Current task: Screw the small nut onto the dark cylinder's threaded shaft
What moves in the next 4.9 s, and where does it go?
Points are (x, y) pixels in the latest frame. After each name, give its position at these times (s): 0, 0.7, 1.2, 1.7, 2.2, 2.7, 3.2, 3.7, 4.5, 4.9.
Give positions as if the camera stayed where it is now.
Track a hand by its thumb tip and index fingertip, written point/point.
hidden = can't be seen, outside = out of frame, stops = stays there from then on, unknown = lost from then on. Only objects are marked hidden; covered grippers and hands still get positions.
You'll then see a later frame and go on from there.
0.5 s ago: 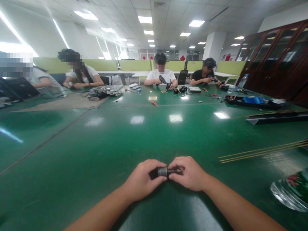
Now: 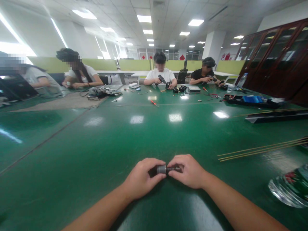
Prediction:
dark metal cylinder with threaded shaft: (162, 169) (162, 169) (162, 168) (162, 168) (161, 168) (161, 167) (161, 166) (160, 164) stops
left hand: (164, 176)/(165, 166) (163, 174)/(165, 166) (163, 174)/(165, 165) (163, 174)/(165, 165) (163, 172)/(164, 164) (162, 173)/(164, 164) (162, 172)/(163, 163) (162, 170)/(163, 161) stops
right hand: (170, 173)/(168, 170) (171, 173)/(169, 170) (172, 172)/(169, 169) (172, 172)/(170, 169) (172, 172)/(170, 169) (171, 172)/(171, 169) (171, 170)/(171, 169) (173, 168)/(172, 166) stops

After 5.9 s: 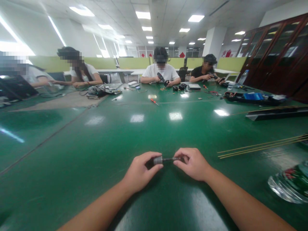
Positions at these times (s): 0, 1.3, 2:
dark metal cylinder with threaded shaft: (159, 160) (158, 159) (155, 154)
left hand: (161, 165)/(162, 157) (160, 164)/(161, 156) (158, 158)/(157, 150)
right hand: (176, 163)/(175, 161) (176, 161)/(177, 160) (180, 149)/(180, 153)

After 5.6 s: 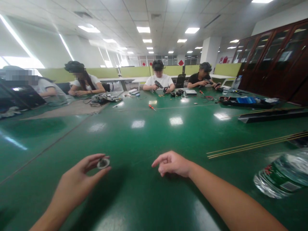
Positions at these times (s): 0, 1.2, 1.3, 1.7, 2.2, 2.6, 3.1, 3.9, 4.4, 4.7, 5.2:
right hand: (158, 170)/(154, 167) (163, 166)/(160, 162) (163, 166)/(159, 162) (162, 165)/(159, 162) (162, 166)/(160, 164) (162, 166)/(161, 165) (163, 166)/(163, 165) stops

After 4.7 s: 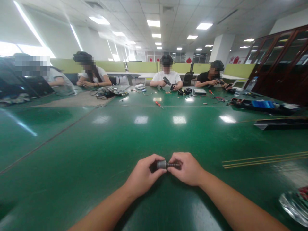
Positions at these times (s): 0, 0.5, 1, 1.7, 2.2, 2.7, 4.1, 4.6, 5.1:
dark metal cylinder with threaded shaft: (162, 165) (162, 165) (162, 164) (161, 163) (161, 162) (160, 161) (159, 160) stops
left hand: (164, 170)/(165, 163) (164, 170)/(165, 163) (164, 169)/(164, 162) (163, 168)/(164, 161) (163, 168)/(163, 160) (162, 166)/(163, 158) (161, 165)/(162, 157) stops
right hand: (171, 169)/(172, 168) (171, 169)/(172, 168) (171, 168)/(172, 167) (171, 167)/(173, 167) (172, 166)/(174, 165) (172, 165)/(174, 164) (173, 164)/(175, 163) stops

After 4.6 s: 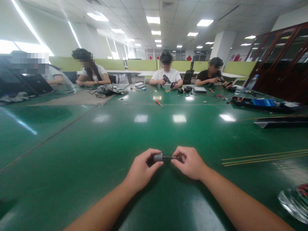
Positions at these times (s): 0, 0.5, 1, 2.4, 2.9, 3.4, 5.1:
dark metal cylinder with threaded shaft: (159, 157) (158, 157) (158, 157) (132, 141) (99, 166) (15, 230) (15, 230)
left hand: (161, 163)/(161, 155) (160, 162)/(161, 154) (160, 162)/(160, 154) (138, 142)/(136, 138) unknown
right hand: (174, 162)/(175, 161) (174, 161)/(176, 160) (175, 161)/(176, 160) (180, 142)/(182, 148) (171, 154)/(174, 155) (168, 177)/(166, 171) (169, 174)/(162, 167)

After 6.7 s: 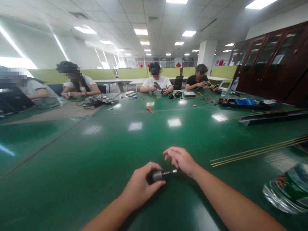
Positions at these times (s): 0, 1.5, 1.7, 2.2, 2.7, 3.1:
dark metal cylinder with threaded shaft: (158, 176) (155, 171) stops
left hand: (161, 182)/(161, 172) (159, 175)/(159, 169) stops
right hand: (168, 151)/(164, 155) (163, 173)/(163, 173) stops

